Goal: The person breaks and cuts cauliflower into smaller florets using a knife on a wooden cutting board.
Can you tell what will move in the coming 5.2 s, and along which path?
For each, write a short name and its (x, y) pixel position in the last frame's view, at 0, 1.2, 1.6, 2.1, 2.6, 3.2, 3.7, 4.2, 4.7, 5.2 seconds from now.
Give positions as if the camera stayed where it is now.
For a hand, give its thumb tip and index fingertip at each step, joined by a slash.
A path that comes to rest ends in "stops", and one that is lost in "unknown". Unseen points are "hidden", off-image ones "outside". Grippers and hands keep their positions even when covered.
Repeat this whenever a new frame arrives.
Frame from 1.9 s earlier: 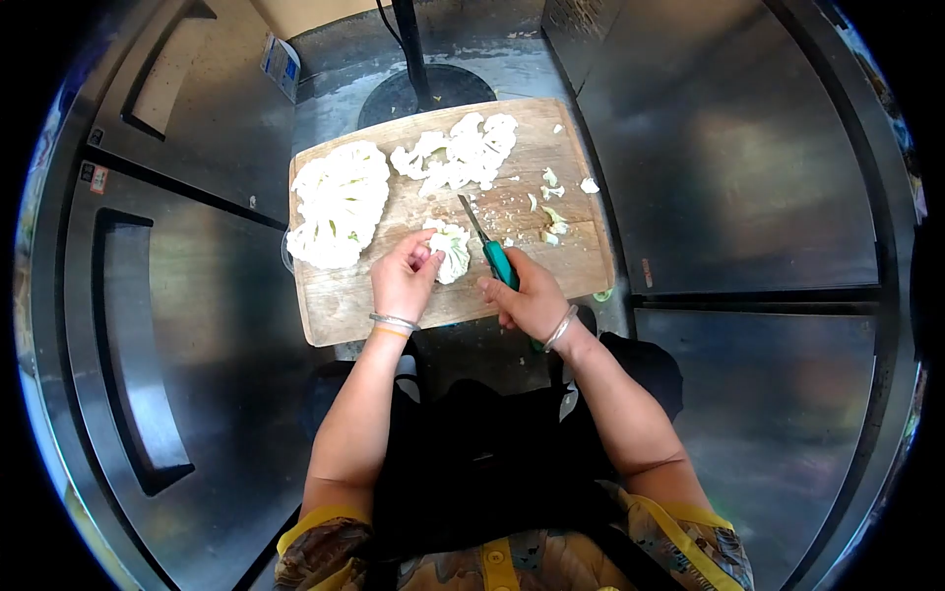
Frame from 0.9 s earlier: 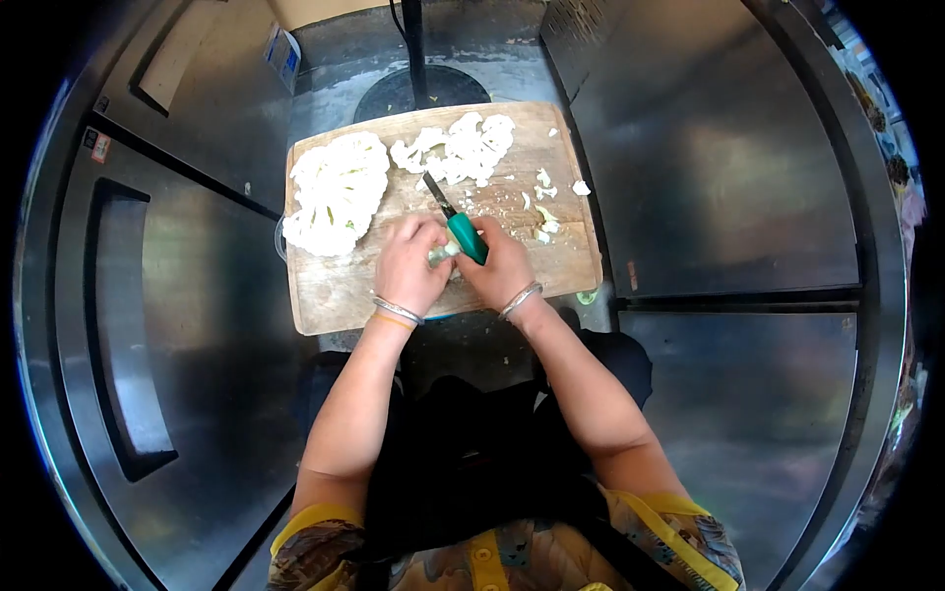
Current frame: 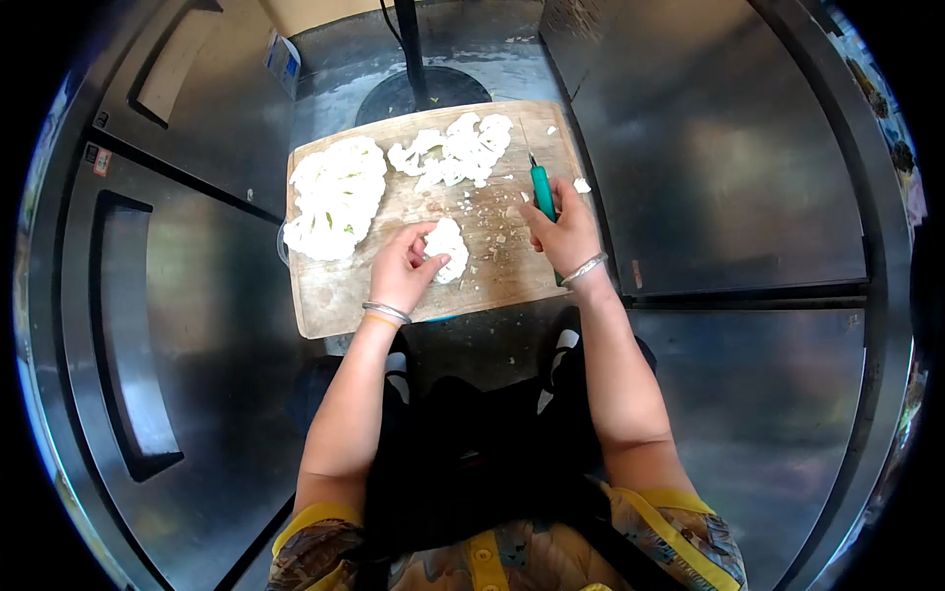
green utility knife: (540, 186) (480, 287) (480, 283) (483, 275) (488, 274) (454, 224) (475, 216) (524, 240) (532, 261) (506, 212)
cauliflower floret: (446, 250) (448, 260) (450, 259) (455, 256) (458, 256) (415, 252) (387, 252) stops
cauliflower floret with stalk: hidden hidden hidden hidden hidden (446, 249) (455, 234) (475, 236) (470, 245) (465, 225)
left hand: (444, 260)/(432, 235) (428, 272)/(420, 255) (430, 267)/(422, 252) (437, 261)/(430, 247) (435, 260)/(433, 244) (403, 252)/(406, 231) (432, 238)/(425, 210) (466, 217)/(471, 211) (467, 219)/(470, 215) (446, 213)/(449, 209)
right hand: (524, 208)/(535, 193) (485, 309)/(502, 298) (485, 305)/(501, 295) (492, 296)/(507, 287) (501, 290)/(509, 275) (452, 251)/(463, 226) (453, 249)/(461, 234) (510, 256)/(531, 247) (534, 280)/(550, 268) (475, 243)/(486, 224)

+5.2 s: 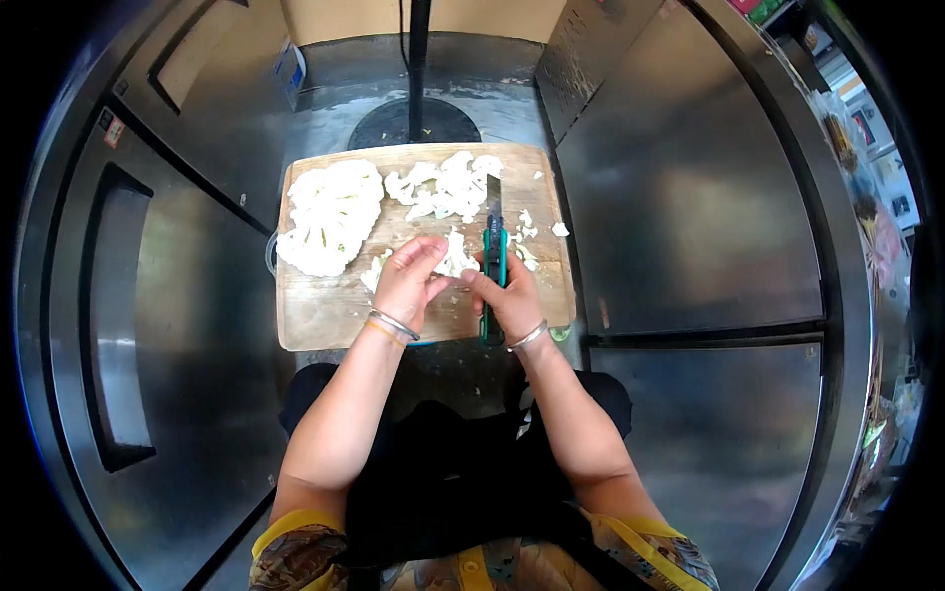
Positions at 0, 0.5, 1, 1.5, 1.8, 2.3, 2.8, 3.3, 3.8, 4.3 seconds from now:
green utility knife: (495, 248) (469, 196) (466, 234) (444, 275) (447, 286) (434, 301) (432, 301) (430, 303) (450, 289) (440, 233)
cauliflower floret: (376, 272) (376, 272) (368, 277) (408, 279) (408, 281) (408, 281) (407, 279) (407, 278) (391, 283) (385, 278)
cauliflower floret with stalk: (456, 257) (438, 192) hidden hidden hidden hidden hidden hidden hidden hidden
left hand: (441, 244)/(443, 240) (379, 238)/(383, 228) (375, 285)/(367, 256) (402, 285)/(396, 264) (396, 286)/(386, 269) (397, 288)/(387, 275) (398, 287)/(388, 276) (396, 289)/(385, 279) (390, 289)/(385, 272) (393, 266)/(381, 246)
right hand: (464, 275)/(475, 258) (439, 202)/(453, 205) (456, 240)/(455, 249) (442, 294)/(454, 297) (446, 307)/(462, 307) (439, 325)/(454, 316) (437, 327)/(453, 319) (438, 327)/(451, 318) (452, 318)/(460, 299) (423, 266)/(438, 249)

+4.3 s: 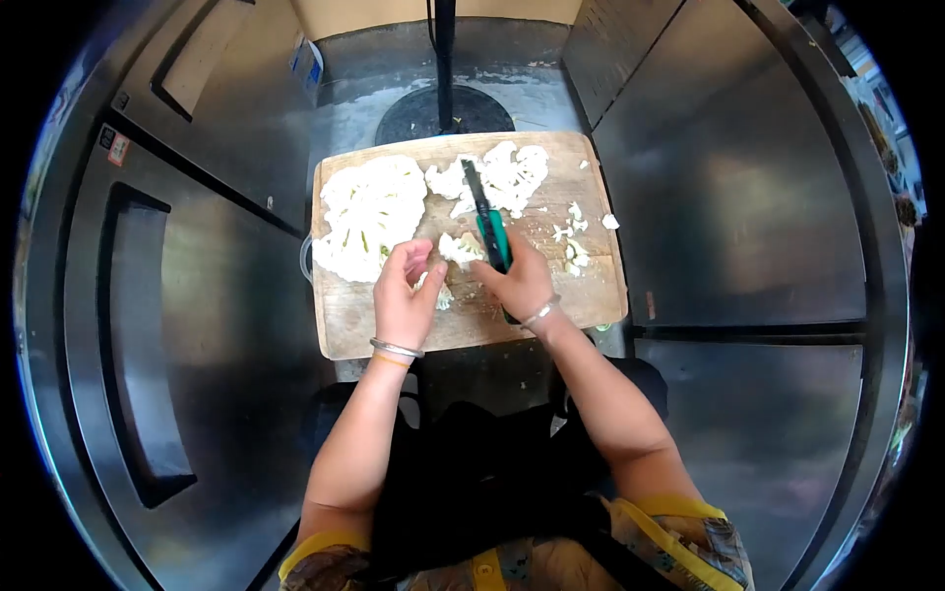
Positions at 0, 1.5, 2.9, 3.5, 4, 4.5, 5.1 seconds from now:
green utility knife: (492, 232) (592, 287) (596, 236) (564, 249) (621, 232) (610, 218) (573, 230)
small cauliflower floret: (459, 248) (500, 271) (523, 260) (525, 279) (490, 265) (483, 189) hidden
left hand: (444, 270)/(430, 249) (508, 260)/(489, 244) (509, 255)/(516, 251) (516, 273)/(521, 265) (485, 249)/(500, 242) (482, 188)/(476, 177) (436, 291)/(436, 266)
right hand: (476, 269)/(490, 250) (587, 309)/(594, 302) (563, 259)/(568, 237) (538, 277)/(540, 266) (600, 250)/(607, 246) (596, 243)/(602, 241) (562, 251)/(560, 249)

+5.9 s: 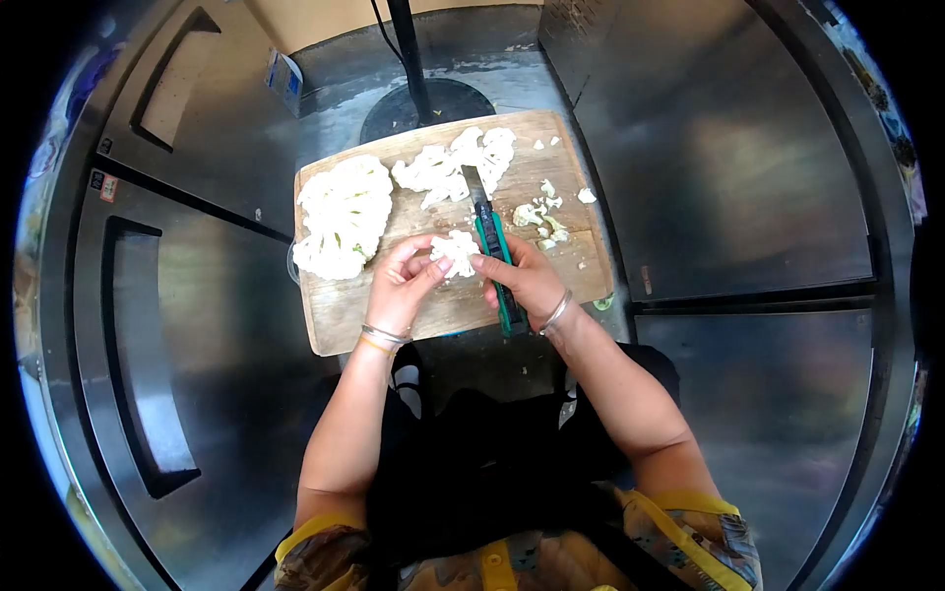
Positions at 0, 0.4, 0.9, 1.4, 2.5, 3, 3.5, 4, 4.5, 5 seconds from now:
green utility knife: (492, 241) (488, 234) (484, 230) (471, 284) (470, 287) (491, 271) (478, 217) (501, 210) (568, 190) (567, 196)
cauliflower floret: (455, 253) (456, 258) (437, 259) (448, 268) (451, 265) (429, 259) (415, 258) (427, 266) (441, 277) (432, 272)
small cauliflower floret: hidden hidden hidden hidden hidden (464, 255) (458, 256) (446, 254) (477, 154) hidden
left hand: (448, 262)/(439, 243) (444, 262)/(446, 236) (432, 260)/(420, 250) (438, 268)/(427, 260) (434, 267)/(427, 260) (423, 260)/(418, 249) (410, 251)/(408, 240) (451, 256)/(450, 241) (484, 158)/(478, 150) (416, 285)/(414, 262)
right hand: (472, 261)/(473, 255) (470, 257)/(475, 251) (480, 247)/(487, 256) (475, 303)/(490, 303) (475, 308)/(489, 306) (491, 286)/(510, 283) (471, 246)/(479, 235) (474, 229)/(480, 222) (541, 205)/(548, 199) (539, 211)/(544, 201)

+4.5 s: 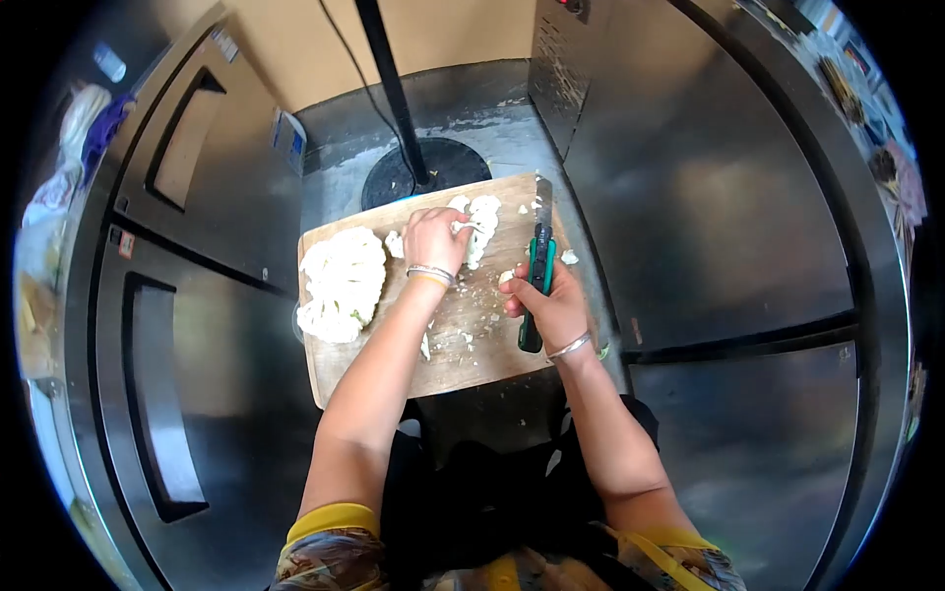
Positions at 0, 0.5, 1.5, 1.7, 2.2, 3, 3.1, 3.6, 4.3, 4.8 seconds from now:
green utility knife: (540, 262) (538, 268) (477, 295) (468, 325) (504, 323) (466, 338) (453, 339) (383, 332) (360, 319) (351, 314)
cauliflower floret: (425, 346) (420, 339) (418, 326) (410, 324) (400, 320) (434, 292) stops
left hand: (467, 230)/(462, 222) (408, 349)/(406, 327) (419, 315)/(432, 311) (415, 312)/(423, 311) (411, 304)/(413, 311) (335, 307)/(321, 300) (341, 313)/(322, 308) (332, 335)/(321, 329) (339, 323)/(305, 293) (335, 324)/(305, 295)
right hand: (515, 277)/(522, 271) (512, 284)/(518, 274) (465, 314)/(472, 304) (465, 343)/(487, 331) (508, 342)/(523, 332) (475, 356)/(484, 346) (462, 358)/(469, 348) (385, 353)/(392, 337) (359, 339)/(381, 325) (355, 335)/(376, 321)

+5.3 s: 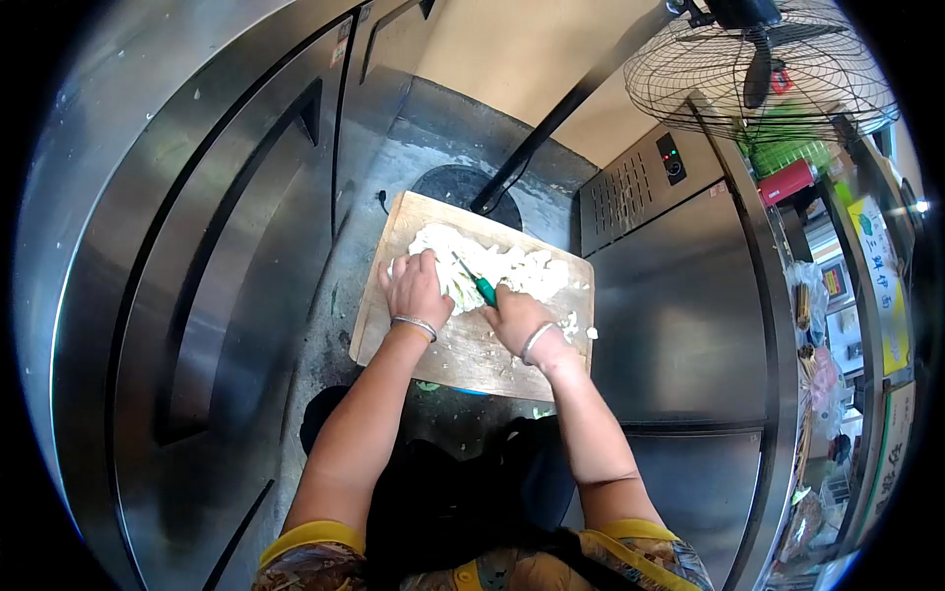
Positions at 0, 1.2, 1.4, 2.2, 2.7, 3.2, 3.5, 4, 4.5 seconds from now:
green utility knife: (484, 288) (437, 249) (449, 240) (536, 331) (536, 373) (562, 372) (556, 375) (572, 379) (531, 372)
large cauliflower head: (442, 262) (442, 291) (437, 283) (430, 270) stops
left hand: (442, 294)/(431, 257) (453, 301)/(440, 265) (450, 291)/(430, 259) (504, 363)/(506, 345) (508, 362)/(509, 343) (527, 349)/(521, 346) (516, 357)/(512, 349) (516, 348)/(515, 340) (498, 349)/(495, 337)
right hand: (486, 309)/(501, 305) (458, 280)/(429, 248) (471, 264)/(461, 234) (528, 343)/(525, 332) (537, 392)/(537, 384) (567, 385)/(571, 367) (560, 390)/(564, 371) (576, 388)/(579, 376) (533, 387)/(539, 387)

